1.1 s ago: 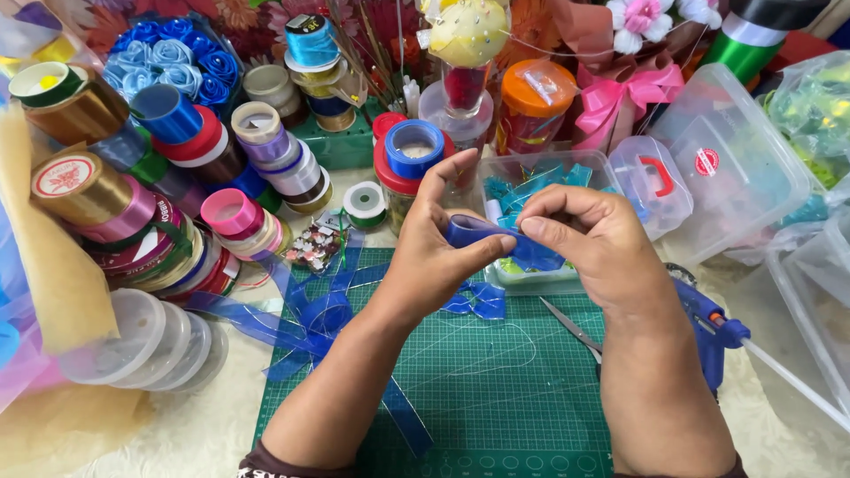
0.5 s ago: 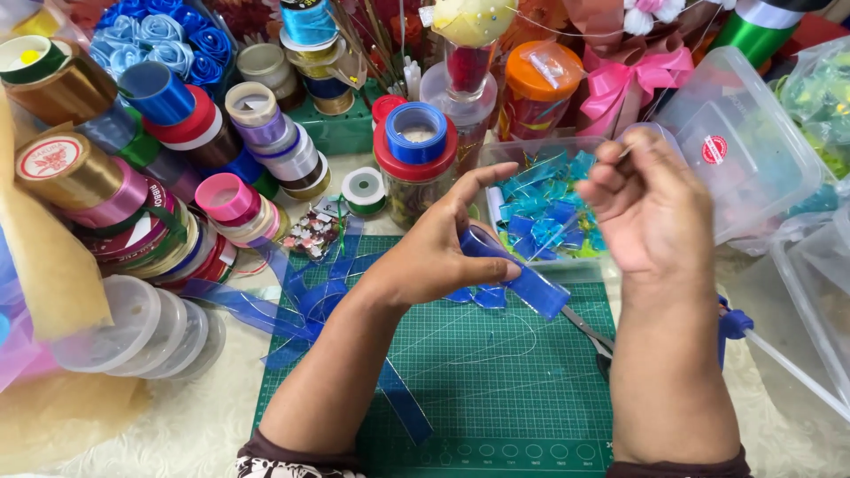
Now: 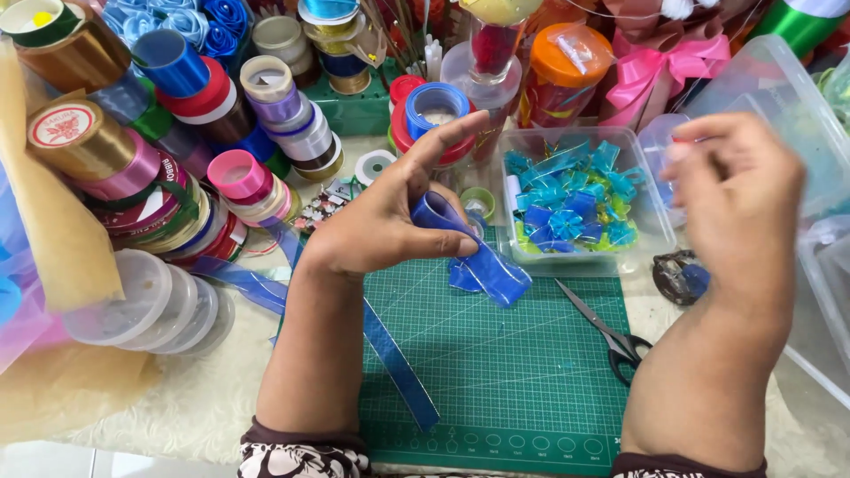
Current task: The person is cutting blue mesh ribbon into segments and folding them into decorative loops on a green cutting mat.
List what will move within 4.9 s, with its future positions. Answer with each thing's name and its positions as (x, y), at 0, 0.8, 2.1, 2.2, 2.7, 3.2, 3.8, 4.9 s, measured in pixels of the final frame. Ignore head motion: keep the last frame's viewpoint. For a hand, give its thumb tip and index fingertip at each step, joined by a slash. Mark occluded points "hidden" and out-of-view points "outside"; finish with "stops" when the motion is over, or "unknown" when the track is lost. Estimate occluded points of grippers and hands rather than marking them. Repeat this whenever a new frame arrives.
folded blue mesh ribbon loop: (478, 258) (490, 262) (505, 272) (506, 270) (489, 263) (479, 273) (514, 177) (529, 162)
needle with thin thread: (668, 146) (510, 250) (705, 135) (635, 183) hidden hidden hidden hidden
left hand: (474, 251)/(482, 118) (490, 255)/(494, 121) (504, 266)/(523, 145) (504, 263)/(521, 142) (483, 257)/(503, 139) (476, 273)/(513, 163) (515, 197)/(465, 94) (517, 185)/(461, 87)
right hand: (690, 149)/(684, 142) (525, 257)/(516, 266) (736, 133)/(719, 134) (660, 180)/(646, 166) (505, 251)/(490, 248) (495, 267)/(495, 276) (528, 188)/(530, 192) (530, 188)/(528, 193)

